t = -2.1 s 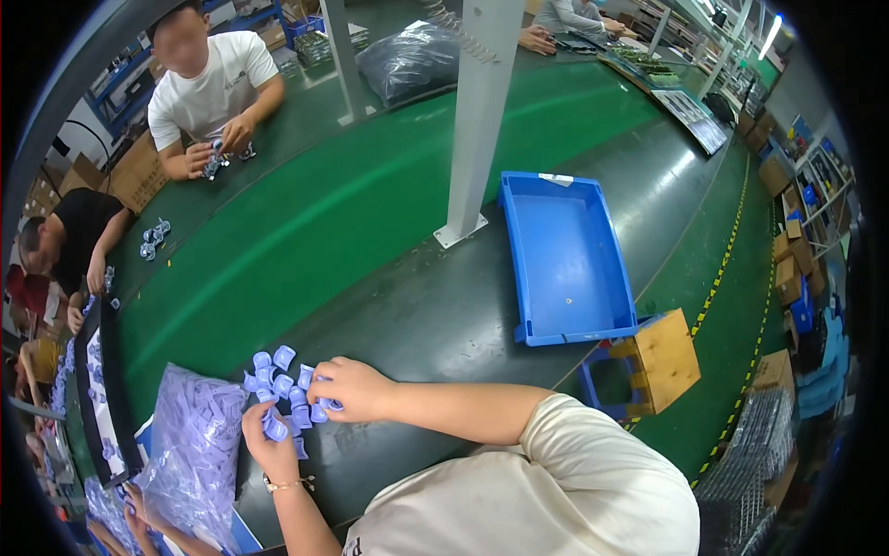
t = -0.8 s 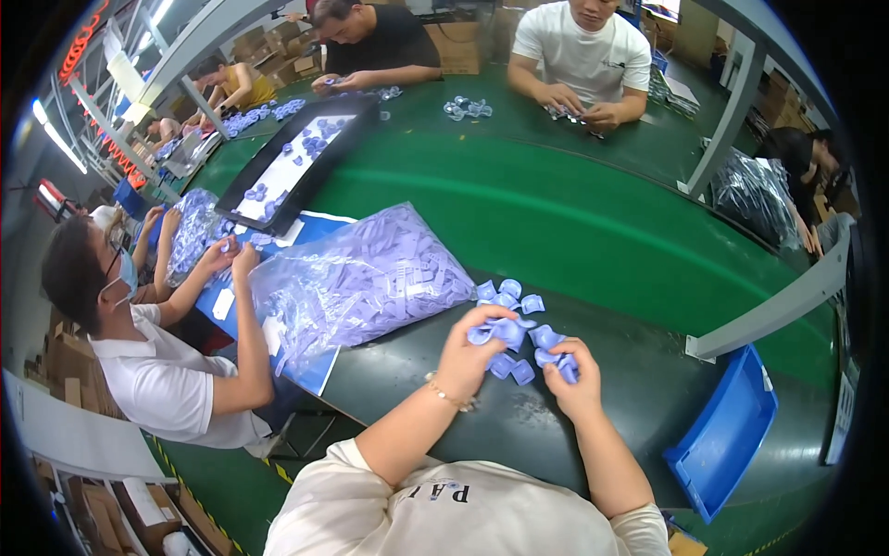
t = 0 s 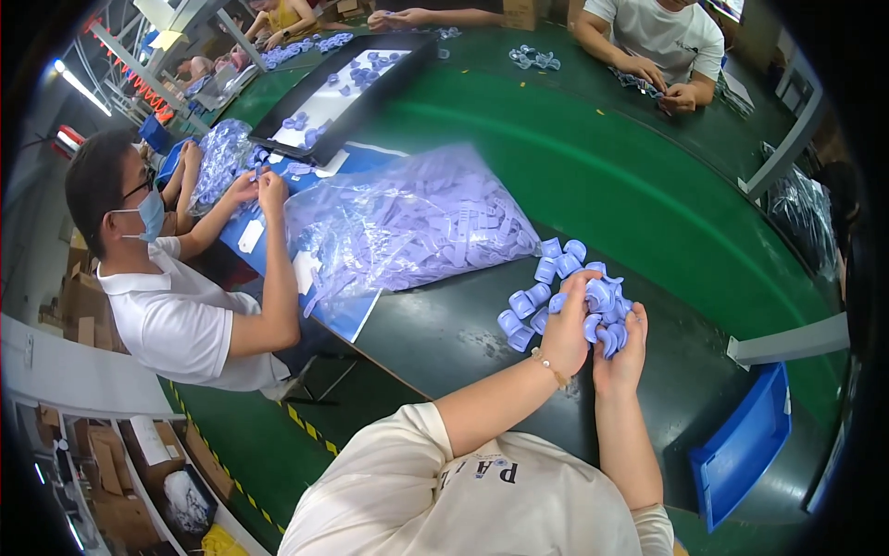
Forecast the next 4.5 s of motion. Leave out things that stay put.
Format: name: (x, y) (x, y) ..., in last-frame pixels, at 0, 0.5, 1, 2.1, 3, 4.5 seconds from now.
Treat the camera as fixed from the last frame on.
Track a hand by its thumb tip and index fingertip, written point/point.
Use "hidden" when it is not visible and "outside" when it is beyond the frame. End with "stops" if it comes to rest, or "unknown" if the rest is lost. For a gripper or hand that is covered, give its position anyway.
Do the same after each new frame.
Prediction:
handful of lavender plastic shells: (601, 306) (604, 302) (584, 318) (570, 308) (460, 276) (257, 198)
left hand: (586, 284)/(596, 274) (580, 281)/(594, 276) (566, 290)/(587, 281) (572, 292)/(572, 291) (490, 270)/(486, 264) (258, 204)/(264, 198)
right hand: (632, 314)/(630, 303) (595, 321)/(609, 308) (588, 343)/(596, 304) (606, 305)/(604, 285) (531, 380)/(556, 331) (611, 330)/(620, 300)

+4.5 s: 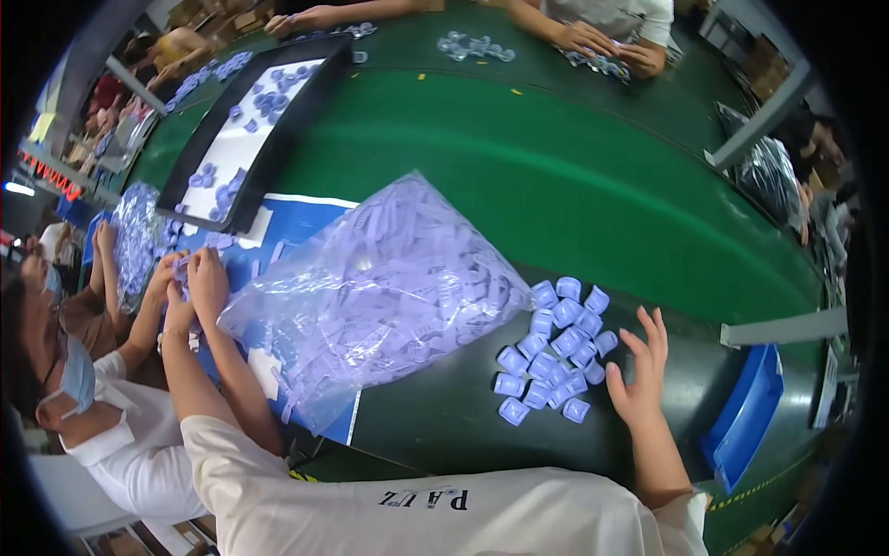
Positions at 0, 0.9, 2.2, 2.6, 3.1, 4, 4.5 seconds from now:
curved lavender plastic shell: (604, 343) (604, 343) (604, 343) (601, 344) (616, 333) (653, 372) (635, 373)
lavender slotted strap: hidden hidden hidden hidden hidden (644, 377) (663, 374)
clear bag of lavender straps: (382, 295) (382, 295) (370, 270) (367, 288) (374, 288) stops
left hand: (185, 281)/(189, 272) (406, 345)/(419, 325) (315, 342)/(302, 319) (282, 354)/(278, 340) (260, 389)/(249, 372) (612, 381)/(621, 351) (606, 361)/(620, 341)
right hand: (617, 363)/(624, 334) (602, 254)/(611, 208) (605, 338)/(603, 318) (596, 344)/(602, 325) (607, 333)/(611, 312) (629, 379)/(627, 368) (649, 375)/(653, 370)

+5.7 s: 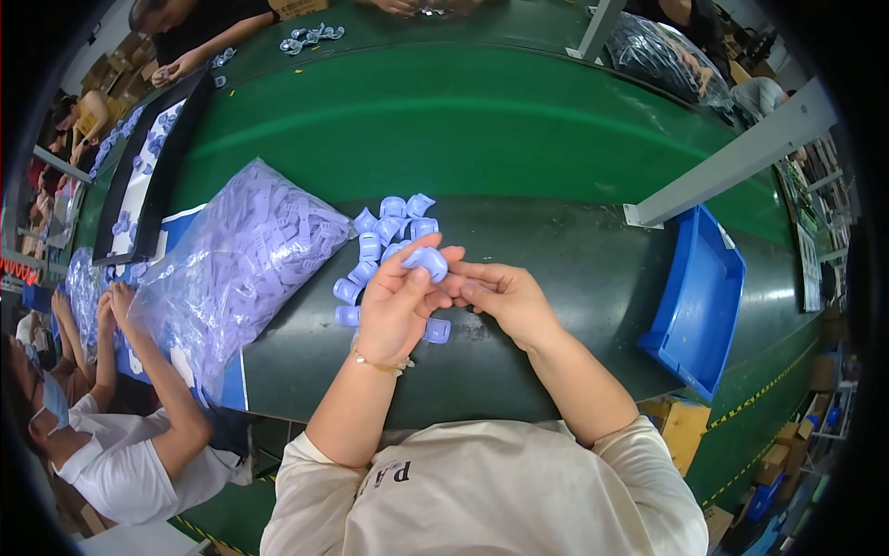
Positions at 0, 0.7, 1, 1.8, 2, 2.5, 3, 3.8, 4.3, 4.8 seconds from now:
curved lavender plastic shell: (426, 263) (446, 261) (445, 261) (450, 266) (443, 274) (449, 276) (454, 279) (444, 279) (443, 274) (467, 290)
lavender slotted strap: (458, 279) (464, 276) (463, 276) (464, 274) (454, 280) (460, 285) hidden hidden hidden (456, 318)
left hand: (419, 270)/(432, 233) (443, 271)/(449, 238) (443, 275)/(449, 239) (440, 279)/(447, 241) (432, 283)/(442, 246) (435, 287)/(452, 255) (439, 290)/(457, 258) (428, 282)/(428, 248) (443, 289)/(439, 246) (459, 290)/(473, 265)
right hand: (463, 285)/(454, 264) (472, 280)/(468, 284) (473, 281)/(468, 287) (469, 280)/(465, 284) (459, 287)/(455, 283) (459, 291)/(455, 290) (462, 286)/(457, 286) (456, 300)/(461, 294) (455, 301)/(460, 293) (482, 281)/(488, 278)

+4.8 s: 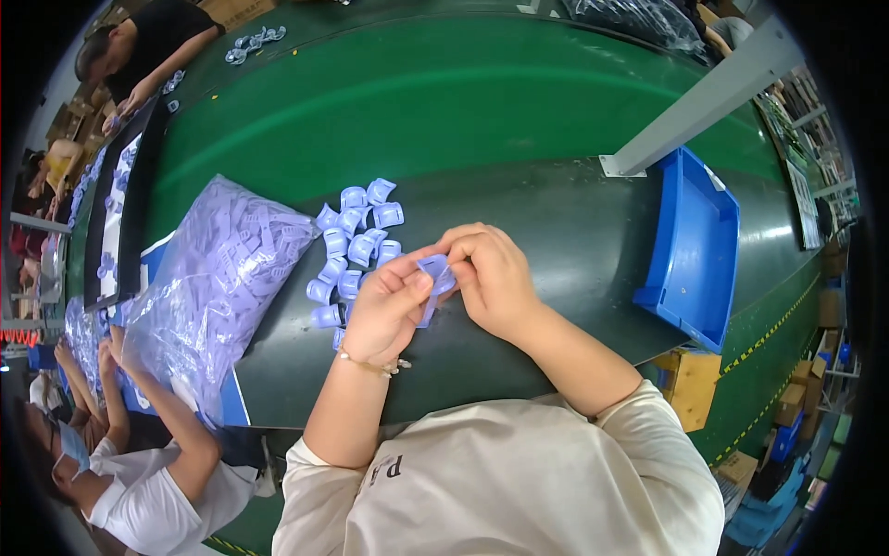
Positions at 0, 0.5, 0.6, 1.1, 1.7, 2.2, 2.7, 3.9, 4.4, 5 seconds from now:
curved lavender plastic shell: (436, 274) (458, 284) (460, 282) (463, 285) (423, 279) (426, 266) (425, 266) (414, 295) (417, 296) (430, 304)
lavender slotted strap: (429, 304) (464, 267) (459, 265) (461, 266) (428, 269) (427, 271) (424, 270) hidden (417, 288) (431, 269)
left hand: (427, 276)/(442, 245) (446, 286)/(466, 261) (452, 292)/(465, 259) (458, 297)/(447, 236) (432, 283)/(407, 217) (424, 277)/(376, 215) (419, 272)/(395, 213) (419, 290)/(399, 238) (417, 292)/(396, 245) (431, 308)/(434, 293)
right hand: (451, 262)/(456, 258) (472, 242)/(471, 233) (466, 246)/(466, 231) (465, 250)/(466, 236) (441, 278)/(442, 260) (440, 279)/(442, 268) (442, 275)/(442, 265) (431, 278)/(430, 263) (430, 286)/(420, 282) (434, 279)/(434, 289)

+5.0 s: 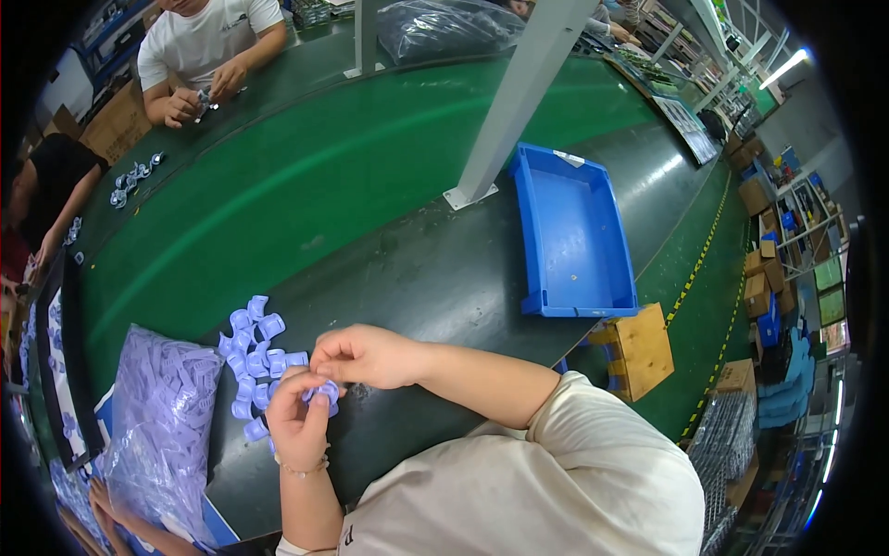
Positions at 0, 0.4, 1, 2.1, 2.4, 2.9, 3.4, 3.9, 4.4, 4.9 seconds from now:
curved lavender plastic shell: (324, 393) (324, 371) (307, 348) (307, 352) (315, 350) (313, 340) (312, 347) stops
lavender slotted strap: (314, 364) (317, 350) (329, 336) (327, 366) (327, 357) (324, 345) stops
left hand: (327, 397)/(323, 383) (324, 376)/(313, 358) (322, 377)/(319, 366) (310, 363)/(307, 360) (313, 360)/(315, 357) (327, 364)/(316, 357) (319, 366)/(311, 360) (319, 366)/(310, 359) (322, 365)/(311, 358) (327, 367)/(317, 363)
right hand: (318, 372)/(323, 380) (326, 338)/(317, 346) (328, 356)/(324, 354) (334, 363)/(327, 358) (331, 358)/(331, 349) (329, 348)/(329, 335) (328, 354)/(317, 324) (329, 349)/(326, 340) (327, 352)/(325, 346) (327, 342)/(326, 339)

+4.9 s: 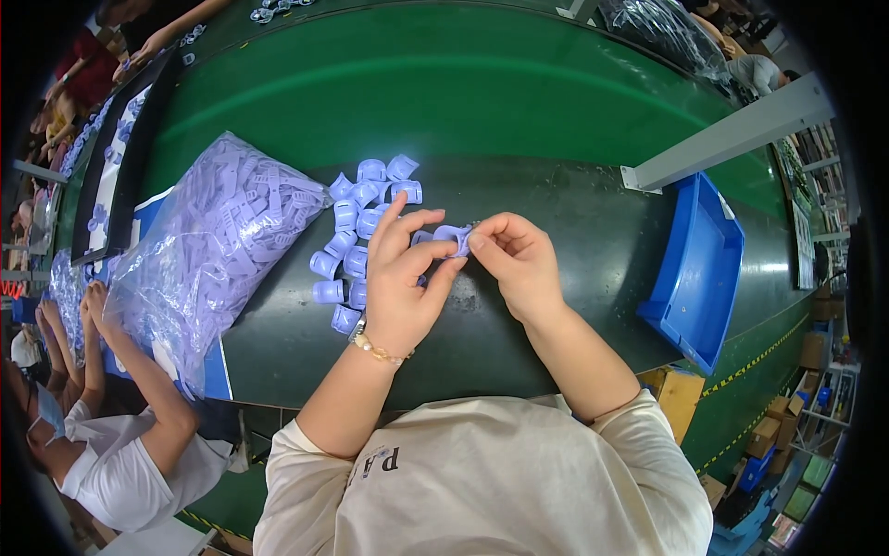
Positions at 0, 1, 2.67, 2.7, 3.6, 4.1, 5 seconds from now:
curved lavender plastic shell: (450, 238) (448, 240) (485, 218) (491, 217) hidden hidden (523, 221)
lavender slotted strap: (463, 242) (451, 251) (489, 221) (495, 220) hidden hidden hidden
left hand: (456, 264)/(450, 255) (444, 261)/(441, 256) (384, 219)/(388, 208) (379, 219)/(381, 207) (160, 348)/(143, 339) (198, 333)/(185, 330) (186, 330)/(179, 330)
right hand: (472, 239)/(472, 236) (458, 242)/(449, 247) (485, 228)/(497, 224) (489, 226)/(501, 221) (466, 258)/(457, 236) stops

